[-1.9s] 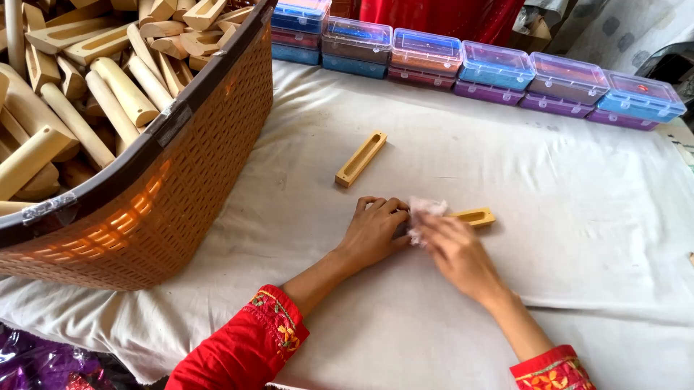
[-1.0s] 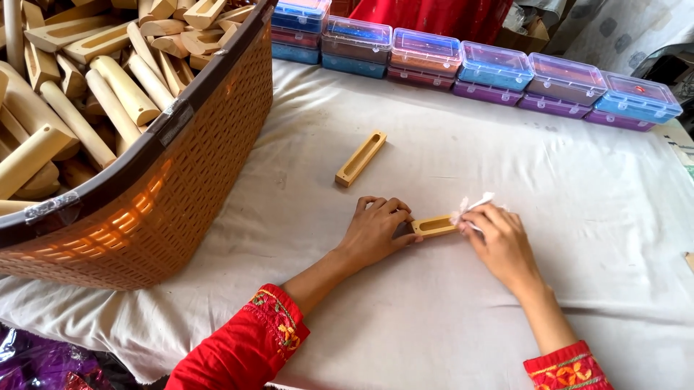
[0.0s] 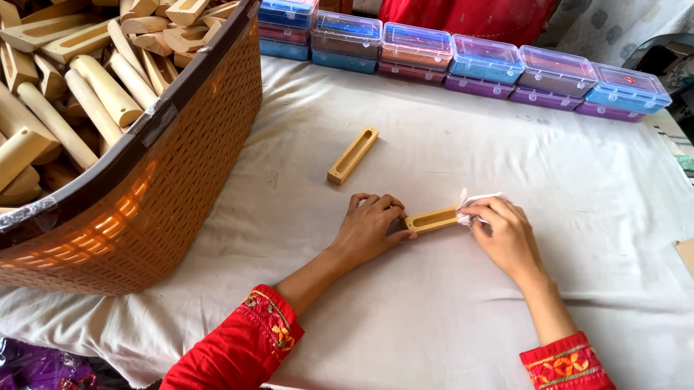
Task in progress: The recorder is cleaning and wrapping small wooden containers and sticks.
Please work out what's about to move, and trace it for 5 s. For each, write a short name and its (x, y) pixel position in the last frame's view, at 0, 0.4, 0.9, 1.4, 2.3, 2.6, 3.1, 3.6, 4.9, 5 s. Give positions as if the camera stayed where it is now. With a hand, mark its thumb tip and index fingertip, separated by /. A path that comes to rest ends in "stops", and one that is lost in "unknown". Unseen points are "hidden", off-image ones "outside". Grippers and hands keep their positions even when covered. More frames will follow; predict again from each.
white wiping cloth: (471, 207) (442, 207) (449, 206) (449, 207) (429, 209) (469, 200) (478, 198) (481, 200) (436, 210) (433, 211)
left hand: (415, 238)/(400, 223) (414, 240)/(401, 223) (416, 238)/(403, 224) (415, 237)/(403, 220) (410, 225)/(408, 201) (410, 230)/(409, 204) (410, 229)/(412, 202) (404, 222)/(409, 203) (413, 233)/(403, 218) (412, 232)/(403, 217)
right hand: (475, 220)/(465, 212) (439, 231)/(427, 216) (441, 229)/(435, 221) (445, 229)/(439, 220) (431, 234)/(415, 222) (475, 218)/(461, 202) (484, 216)/(470, 199) (491, 211)/(478, 193) (435, 236)/(420, 219) (432, 238)/(417, 223)

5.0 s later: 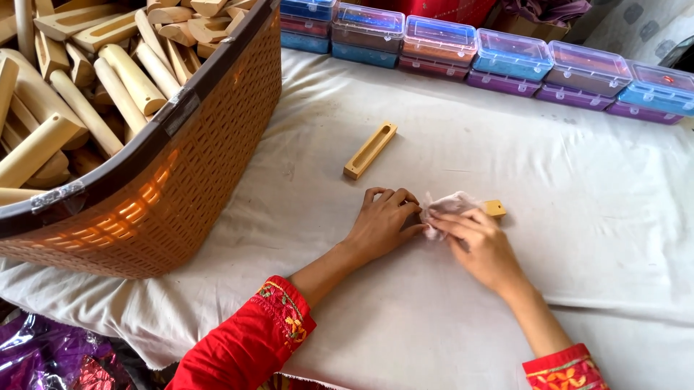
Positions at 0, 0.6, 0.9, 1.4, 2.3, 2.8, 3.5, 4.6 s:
white wiping cloth: (448, 210) (458, 205) (474, 201) (472, 197) (465, 206) (445, 214) (481, 202) (484, 205)
left hand: (425, 230)/(416, 215) (420, 223)/(418, 203) (424, 224)/(424, 200) (423, 234)/(435, 213) (428, 236)/(425, 209) stops
right hand: (446, 237)/(431, 221) (462, 228)/(443, 209) (475, 226)/(464, 206) (473, 217)/(462, 201) (466, 227)/(457, 214) (448, 235)/(437, 223) (478, 219)/(470, 212) (485, 218)/(478, 205)

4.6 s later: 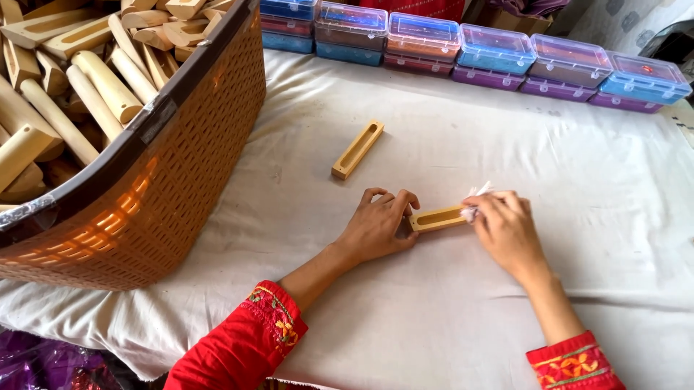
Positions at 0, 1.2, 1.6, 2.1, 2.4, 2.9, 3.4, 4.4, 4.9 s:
grooved wooden container half: (358, 149) (358, 149) (358, 149) (358, 149) (358, 149) (358, 149) (358, 153) (359, 155) (433, 188)
white wiping cloth: (475, 202) (428, 213) (471, 200) (477, 201) (434, 212) (634, 190) (683, 239) (682, 237) outside
left hand: (415, 236)/(412, 208) (417, 234)/(414, 202) (420, 235)/(412, 204) (419, 235)/(413, 204) (418, 234)/(412, 203) (413, 225)/(404, 199) (345, 178)/(350, 172) (348, 177)/(341, 157) (402, 203)/(394, 180)
right hand: (476, 215)/(468, 202) (427, 241)/(415, 219) (471, 225)/(462, 211) (482, 222)/(471, 208) (446, 237)/(434, 220) (652, 223)/(649, 202) (633, 229)/(669, 231) (650, 240)/(668, 251) (588, 197)/(601, 190)

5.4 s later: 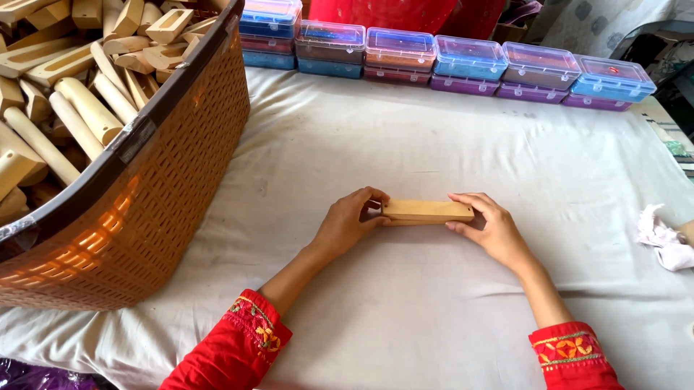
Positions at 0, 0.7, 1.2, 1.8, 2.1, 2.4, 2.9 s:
white wiping cloth: (664, 238) (664, 238) (664, 238) (664, 238) (664, 238) (664, 228) (674, 227)
left hand: (388, 221)/(384, 201) (389, 221)/(380, 186) stops
right hand: (448, 225)/(450, 195) (459, 227)/(456, 200) (461, 229)/(458, 201) (464, 229)/(461, 200) (561, 196)/(567, 185) (629, 233)/(645, 228) (469, 231)/(472, 192)

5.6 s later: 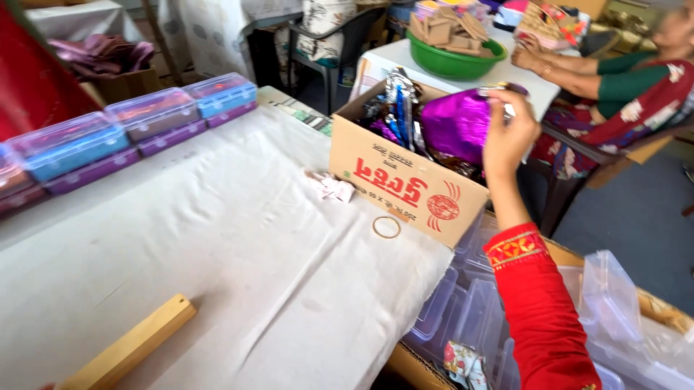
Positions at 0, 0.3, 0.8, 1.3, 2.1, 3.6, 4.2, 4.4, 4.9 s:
grooved wooden container half: (134, 354) (148, 340) (144, 352) outside hidden (188, 260) (145, 378) (161, 374) (158, 376)
grooved wooden container half: (127, 344) (140, 330) (136, 343) (92, 383) hidden (183, 248) (136, 365) (154, 361) (149, 365)
orange and silver foil sheet: hidden (485, 133) (510, 121) (51, 304) (110, 355) (112, 367) (126, 350) (124, 362) (136, 362)
purple foil sheet: (458, 122) (458, 159) (458, 159) (458, 159) hidden hidden hidden hidden hidden
left hand: (65, 371)/(37, 355) (96, 380)/(58, 366) (102, 380)/(70, 369) outside/(31, 382) outside/(8, 389) outside/(95, 388) outside/(101, 367) outside/(76, 367) outside/(100, 378)
right hand: (497, 103)/(495, 97) (480, 125)/(490, 115) (515, 93)/(519, 84) (122, 339)/(106, 343) (155, 321)/(138, 284) (201, 274)/(197, 241) (166, 379)/(142, 348) (178, 370)/(156, 340) (177, 371)/(169, 337)

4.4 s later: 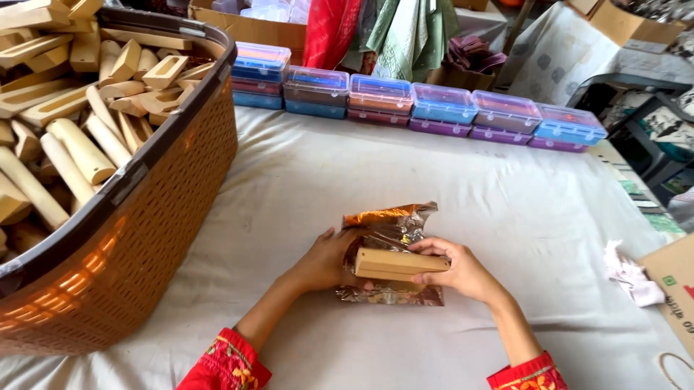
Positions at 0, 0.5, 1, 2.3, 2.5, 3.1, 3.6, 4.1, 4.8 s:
left hand: (372, 288)/(366, 227) (374, 283)/(373, 244) (372, 262)/(366, 242) (364, 244)/(348, 243) (364, 243)/(347, 247) (368, 269)/(362, 244) (377, 282)/(375, 241) (363, 267)/(358, 242) (366, 273)/(366, 242)
right hand: (413, 280)/(409, 250) (411, 280)/(412, 256) (413, 265)/(424, 248) (418, 270)/(420, 245) (417, 273)/(420, 250) (411, 271)/(421, 253) (412, 274)/(420, 251) (414, 272)/(419, 252) (416, 277)/(413, 251)

